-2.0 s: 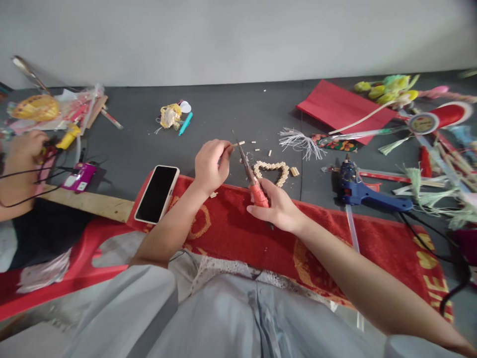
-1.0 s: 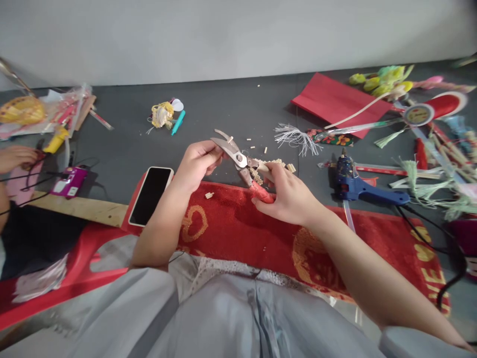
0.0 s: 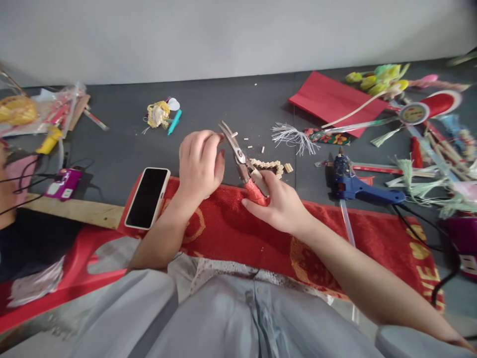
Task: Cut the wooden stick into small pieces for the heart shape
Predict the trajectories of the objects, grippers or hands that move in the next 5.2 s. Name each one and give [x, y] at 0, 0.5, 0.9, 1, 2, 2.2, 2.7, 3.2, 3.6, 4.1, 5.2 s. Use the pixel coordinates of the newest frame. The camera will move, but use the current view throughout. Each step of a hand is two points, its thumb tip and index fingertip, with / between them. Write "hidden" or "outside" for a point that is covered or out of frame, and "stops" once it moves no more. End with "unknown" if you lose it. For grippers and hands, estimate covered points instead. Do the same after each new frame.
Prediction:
thin wooden stick: [222, 139] [212, 142] [212, 140] [211, 141] [205, 140] [201, 143] [198, 146] [203, 145] [205, 144] [204, 148] [212, 149]
left hand: [223, 153]/[224, 143] [249, 183]/[238, 182] [256, 192]/[249, 183] [256, 194]/[250, 183] [255, 198]/[257, 178] [256, 201]/[257, 179] [259, 203]/[256, 180] [255, 208]/[255, 183] [257, 206]/[258, 184] [244, 189]/[234, 188] [214, 151]/[215, 164]
right hand: [245, 199]/[255, 185] [237, 204]/[247, 195] [234, 204]/[240, 189] [233, 206]/[239, 187] [234, 205]/[240, 168] [234, 206]/[239, 174] [235, 207]/[238, 180] [233, 211]/[239, 183] [233, 211]/[239, 180] [235, 210]/[242, 190] [249, 208]/[249, 181]

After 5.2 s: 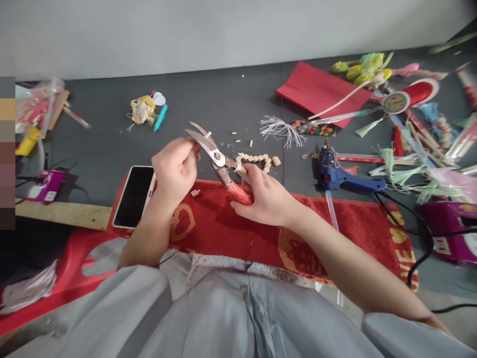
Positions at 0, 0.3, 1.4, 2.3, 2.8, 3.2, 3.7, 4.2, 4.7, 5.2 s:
red-handled pruning shears: [224, 170] [227, 168] [245, 162] [235, 161] [235, 161] [229, 164] [222, 172] [221, 173] [220, 173] [216, 178]
thin wooden stick: [195, 145] [196, 146] [214, 123] [198, 136] [199, 137] [198, 140] [200, 145] [201, 147] [195, 147] [189, 153]
left hand: [196, 147]/[200, 160] [198, 146]/[201, 164] [234, 171]/[230, 170] [253, 194]/[243, 179] [254, 190]/[243, 179] [208, 159]/[210, 148] [196, 147]/[205, 152] [206, 145]/[208, 159] [200, 147]/[199, 163] [202, 156]/[196, 162]
right hand: [235, 203]/[236, 176] [243, 201]/[239, 171] [229, 190]/[240, 180] [231, 199]/[233, 176] [232, 197]/[234, 178] [225, 198]/[237, 182] [225, 208]/[231, 185] [227, 213]/[231, 188] [226, 207]/[233, 186] [223, 211]/[232, 191]

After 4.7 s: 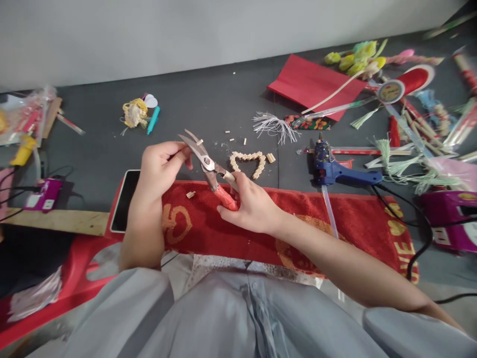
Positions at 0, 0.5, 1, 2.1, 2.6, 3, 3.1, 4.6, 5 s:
red-handled pruning shears: [213, 174] [209, 179] [217, 171] [214, 176] [224, 165] [230, 161] [228, 161] [224, 163] [219, 171]
thin wooden stick: [186, 149] [180, 155] [193, 148] [187, 151] [189, 139] [198, 129] [194, 131] [189, 134] [187, 146]
left hand: [191, 149]/[191, 165] [193, 157]/[189, 163] [194, 150]/[196, 157] [190, 154]/[189, 166] [191, 160]/[197, 155] [236, 190]/[235, 175] [238, 196]/[237, 175] [199, 157]/[205, 155] [197, 146]/[199, 147]
right hand: [221, 208]/[228, 186] [218, 212]/[226, 192] [218, 202]/[235, 191] [219, 210]/[231, 194] [216, 201]/[231, 186] [221, 198]/[230, 176] [221, 201]/[228, 175] [216, 197]/[228, 181] [213, 205]/[224, 190]

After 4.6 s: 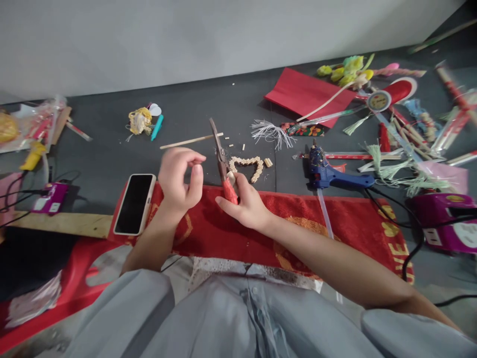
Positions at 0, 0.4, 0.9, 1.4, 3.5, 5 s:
red-handled pruning shears: [224, 167] [220, 175] [218, 175] [221, 171] [222, 169] [222, 173]
thin wooden stick: [192, 140] [190, 151] [197, 150] [191, 147] hidden [179, 136]
left hand: [200, 162]/[206, 160] [199, 151]/[201, 152] [201, 147]/[202, 153] [192, 145]/[197, 152] unknown
right hand: [216, 199]/[228, 184] [214, 207]/[224, 193] [213, 209]/[225, 195] [219, 194]/[225, 195] [224, 196]/[227, 188] [226, 190]/[226, 182]

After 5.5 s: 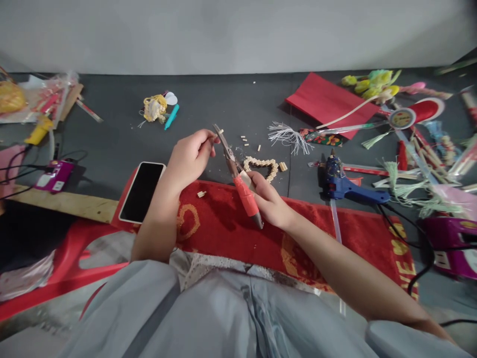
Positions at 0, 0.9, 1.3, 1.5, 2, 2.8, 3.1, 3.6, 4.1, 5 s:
red-handled pruning shears: [236, 172] [235, 172] [236, 172] [234, 172] [233, 172] [233, 173] [237, 165] [254, 153] [256, 157] [256, 157]
thin wooden stick: [209, 138] [212, 139] [212, 140] [212, 140] [211, 141] [209, 143] [211, 135] [230, 110] [229, 116] [229, 119]
left hand: [211, 140]/[218, 147] [213, 143]/[215, 156] [212, 143]/[214, 157] [211, 144]/[214, 157] [209, 145]/[211, 157] [207, 145]/[209, 158] [210, 138]/[213, 139] [266, 181]/[262, 166] [271, 191]/[264, 164] [272, 191]/[265, 171]
right hand: [241, 189]/[239, 182] [242, 185]/[238, 183] [250, 182]/[240, 187] [233, 204]/[239, 185] [233, 205]/[238, 186] [235, 204]/[239, 190] [236, 197]/[241, 184] [242, 191]/[245, 168] [240, 197]/[245, 178] [244, 193]/[248, 179]

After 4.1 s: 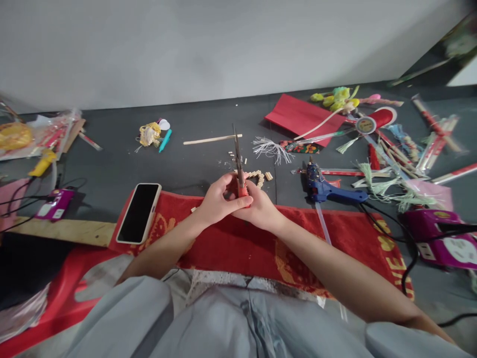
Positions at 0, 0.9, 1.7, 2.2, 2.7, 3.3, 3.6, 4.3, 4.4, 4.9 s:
red-handled pruning shears: [240, 171] [240, 172] [226, 179] [220, 188] [219, 191] [236, 178] [234, 176] [234, 175] [234, 174] [228, 179]
thin wooden stick: [212, 139] [213, 141] [204, 153] [193, 163] [193, 166] [210, 147] [209, 147] [201, 150] [204, 147] [202, 155]
left hand: [255, 201]/[248, 177] [255, 201]/[250, 183] [201, 161]/[205, 154] [189, 169]/[197, 175] [192, 170]/[194, 181] [226, 180]/[225, 185] [242, 197]/[240, 193] [246, 203]/[240, 196] [247, 198]/[244, 191] [201, 165]/[203, 159]
right hand: [229, 209]/[233, 191] [233, 205]/[236, 192] [229, 213]/[239, 199] [226, 219]/[236, 203] [226, 223]/[238, 210] [227, 205]/[240, 200] [228, 208]/[235, 198] [233, 210]/[239, 199] [233, 207]/[239, 198] [229, 211]/[241, 200]

